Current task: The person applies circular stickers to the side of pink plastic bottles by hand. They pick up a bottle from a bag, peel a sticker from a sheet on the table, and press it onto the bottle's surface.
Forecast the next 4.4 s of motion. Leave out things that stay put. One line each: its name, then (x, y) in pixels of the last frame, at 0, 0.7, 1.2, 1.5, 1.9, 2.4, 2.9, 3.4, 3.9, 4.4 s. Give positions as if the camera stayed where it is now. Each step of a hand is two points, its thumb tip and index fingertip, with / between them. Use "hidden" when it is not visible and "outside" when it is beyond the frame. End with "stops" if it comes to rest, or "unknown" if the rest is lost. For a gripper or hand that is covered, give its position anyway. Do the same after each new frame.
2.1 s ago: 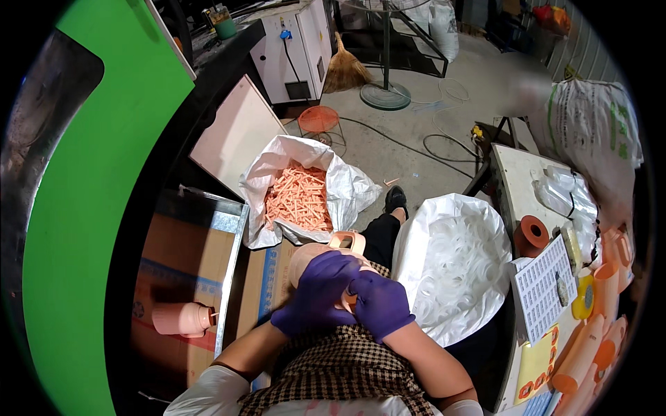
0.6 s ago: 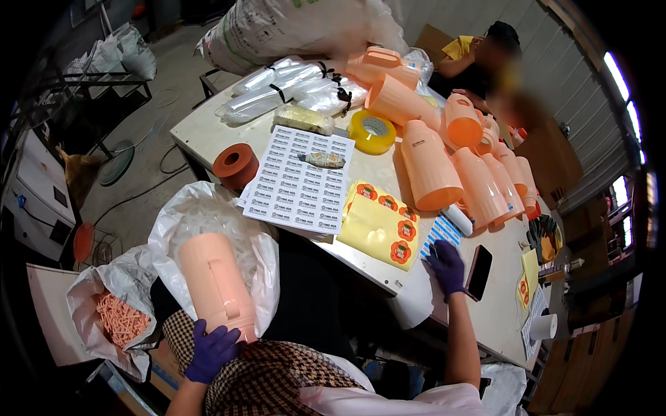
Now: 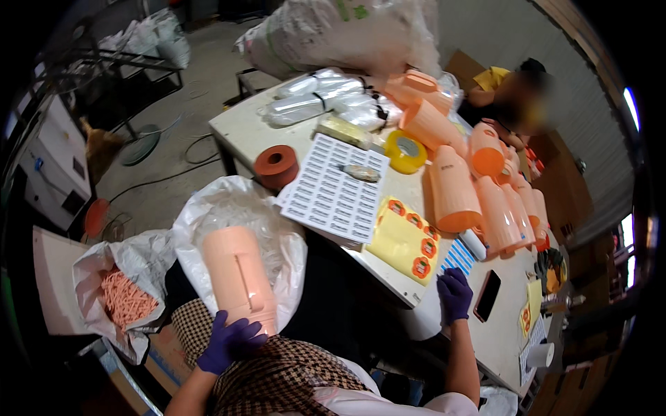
pink plastic bottle with handle: (240, 281) (252, 280) (214, 292) (192, 301) (244, 293) (244, 287) (244, 287) (244, 287) (244, 287) (243, 293)
yellow sticker sheet: (405, 240) (405, 240) (405, 240) (405, 240) (401, 236) (409, 236) (407, 247) (401, 253) stops
round orange flower sticker: (421, 267) (421, 267) (421, 267) (421, 267) (421, 267) (425, 265) (350, 277) (233, 283) (230, 291) (227, 294)
small blue label: hidden (245, 241) (224, 238) (253, 301) hidden hidden hidden hidden hidden hidden
left hand: (259, 342)/(262, 337) (258, 338)/(276, 336) (207, 344)/(187, 321) (125, 268)/(132, 248) (222, 242)/(229, 229) (397, 260)/(429, 239) (414, 263)/(436, 237) (180, 299)/(171, 269) (192, 296)/(186, 271) (243, 333)/(240, 311)
right hand: (442, 284)/(447, 280) (240, 231)/(249, 231) (246, 232)/(240, 225) (357, 291)/(359, 274) (417, 264)/(424, 252) (422, 261)/(428, 255) (430, 326)/(436, 325) (250, 270)/(247, 264) (248, 279)/(245, 273) (317, 235)/(317, 215)

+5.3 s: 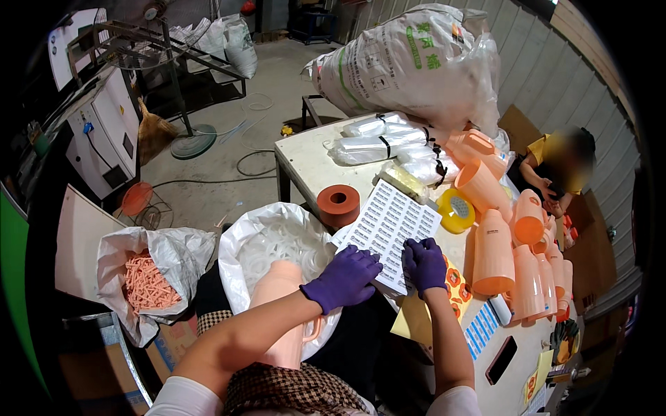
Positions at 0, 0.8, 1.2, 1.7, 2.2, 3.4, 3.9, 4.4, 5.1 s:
pink plastic bottle with handle: (278, 307) (271, 324) (278, 330) (283, 332) (279, 333) hidden hidden hidden hidden
pink plastic bottle with handle: outside outside outside outside outside outside outside (131, 408) (123, 394)
small tape-wrapped knife: hidden (352, 309) (291, 323) (293, 320) (299, 320) (415, 235) stops
left hand: (371, 290)/(380, 266) (269, 261)/(274, 258) (282, 272)/(278, 263) (278, 269)/(283, 260) (276, 322)/(274, 263) (183, 364)/(176, 353) outside/(159, 411) (109, 396)/(107, 400) (131, 390)/(106, 380)
right hand: (407, 250)/(409, 244) (358, 330)/(354, 309) (309, 335)/(287, 323) (304, 331)/(286, 320) (322, 334)/(297, 317) unknown

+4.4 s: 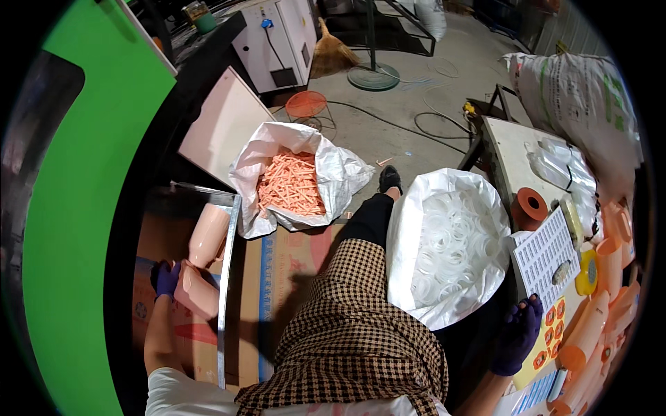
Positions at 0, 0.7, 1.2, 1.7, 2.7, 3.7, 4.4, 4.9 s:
pink plastic bottle with handle: (195, 291) (201, 278) (202, 283) (244, 268) (260, 167) (307, 262) (323, 252) (438, 252)
left hand: (174, 270)/(168, 272) (206, 275)/(184, 255) (208, 284)/(190, 259) (275, 270)/(245, 238) (259, 193)/(188, 164) (335, 284)/(323, 245) (358, 292)/(350, 250) (391, 326)/(405, 320)
right hand: (528, 306)/(531, 293) (453, 297)/(450, 288) (420, 304)/(417, 294) (353, 310)/(339, 296) (466, 239)/(465, 228) (354, 305)/(355, 289) (333, 291)/(330, 275) (506, 379)/(520, 373)

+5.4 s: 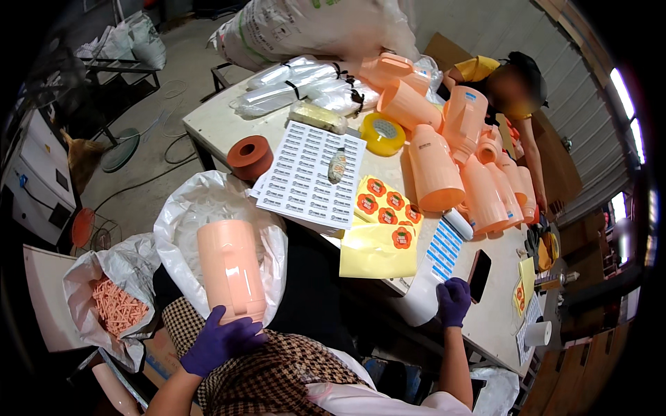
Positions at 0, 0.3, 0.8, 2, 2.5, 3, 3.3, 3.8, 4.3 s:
yellow sticker sheet: (379, 250) (379, 250) (379, 250) (375, 251) (326, 323) (243, 324) (243, 330) (264, 309) (282, 320)
round orange flower sticker: (402, 238) (402, 238) (402, 238) (400, 239) (353, 257) (256, 289) (259, 285) (264, 281) (285, 291)
small blue label: hidden (366, 260) (227, 234) hidden hidden hidden hidden hidden hidden
left hand: (249, 343)/(263, 335) (250, 339)/(270, 332) (251, 341)/(271, 332) (190, 230)/(190, 216) (318, 317)/(307, 251) (258, 302)/(229, 246) (263, 299)/(233, 241) (254, 273)/(250, 239) (276, 281)/(272, 240)
right hand: (440, 289)/(446, 286) (372, 259)/(372, 255) (225, 228)/(235, 230) (399, 244)/(415, 226) (324, 299)/(317, 268) (274, 287)/(266, 265) (273, 289)/(270, 273) (296, 298)/(291, 298) (301, 286)/(300, 272)

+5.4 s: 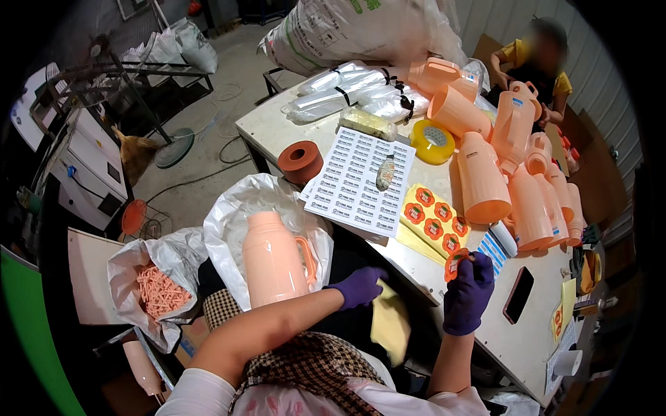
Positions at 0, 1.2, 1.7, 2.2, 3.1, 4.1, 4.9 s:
pink plastic bottle with handle: (274, 262) (282, 285) (280, 286) (272, 291) (310, 197) (266, 315) (261, 304)
small tape-wrapped knife: (386, 173) (386, 173) (386, 173) (386, 173) hidden (257, 297) hidden
round orange flower sticker: (456, 266) (291, 291) (297, 291) (285, 303) hidden hidden hidden
left hand: (380, 290)/(385, 279) (265, 237)/(258, 220) (263, 239)/(255, 224) (241, 255)/(239, 240) (333, 192)/(295, 180) (246, 233)/(239, 249) (251, 304)/(236, 234)
right hand: (461, 259)/(466, 259) (298, 290)/(305, 266) (302, 291)/(315, 267) (354, 256)/(357, 229) (386, 185)/(388, 179) (281, 310)/(260, 295) (373, 208)/(372, 177)

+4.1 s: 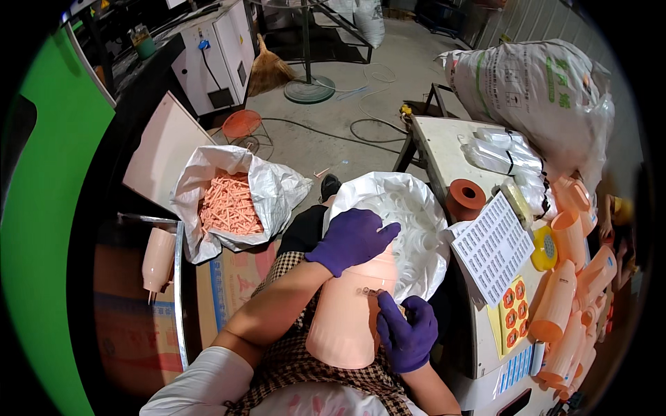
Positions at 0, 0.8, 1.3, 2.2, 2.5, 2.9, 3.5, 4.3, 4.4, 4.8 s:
pink plastic bottle with handle: (352, 307) (368, 298) (486, 278) hidden hidden hidden hidden hidden hidden hidden
pink plastic bottle with handle: (158, 260) (158, 260) (158, 260) (158, 260) (161, 259) (143, 255) (265, 270) (214, 203) (224, 224) (237, 270)
left hand: (395, 229)/(372, 235) (366, 297)/(391, 225) (385, 261)/(394, 228) (175, 302)/(175, 305) (152, 283)/(162, 282) (147, 254)/(136, 252) (296, 296)/(271, 271) (223, 225)/(177, 193) (237, 243)/(196, 208) (266, 288)/(245, 256)
right hand: (385, 316)/(385, 296) (488, 275)/(505, 251) (518, 300)/(522, 285) (452, 275)/(453, 258) (458, 285)/(461, 267) (431, 287)/(429, 277) (280, 310)/(281, 292) (386, 240)/(390, 235) (387, 241)/(392, 237) (339, 291)/(348, 280)

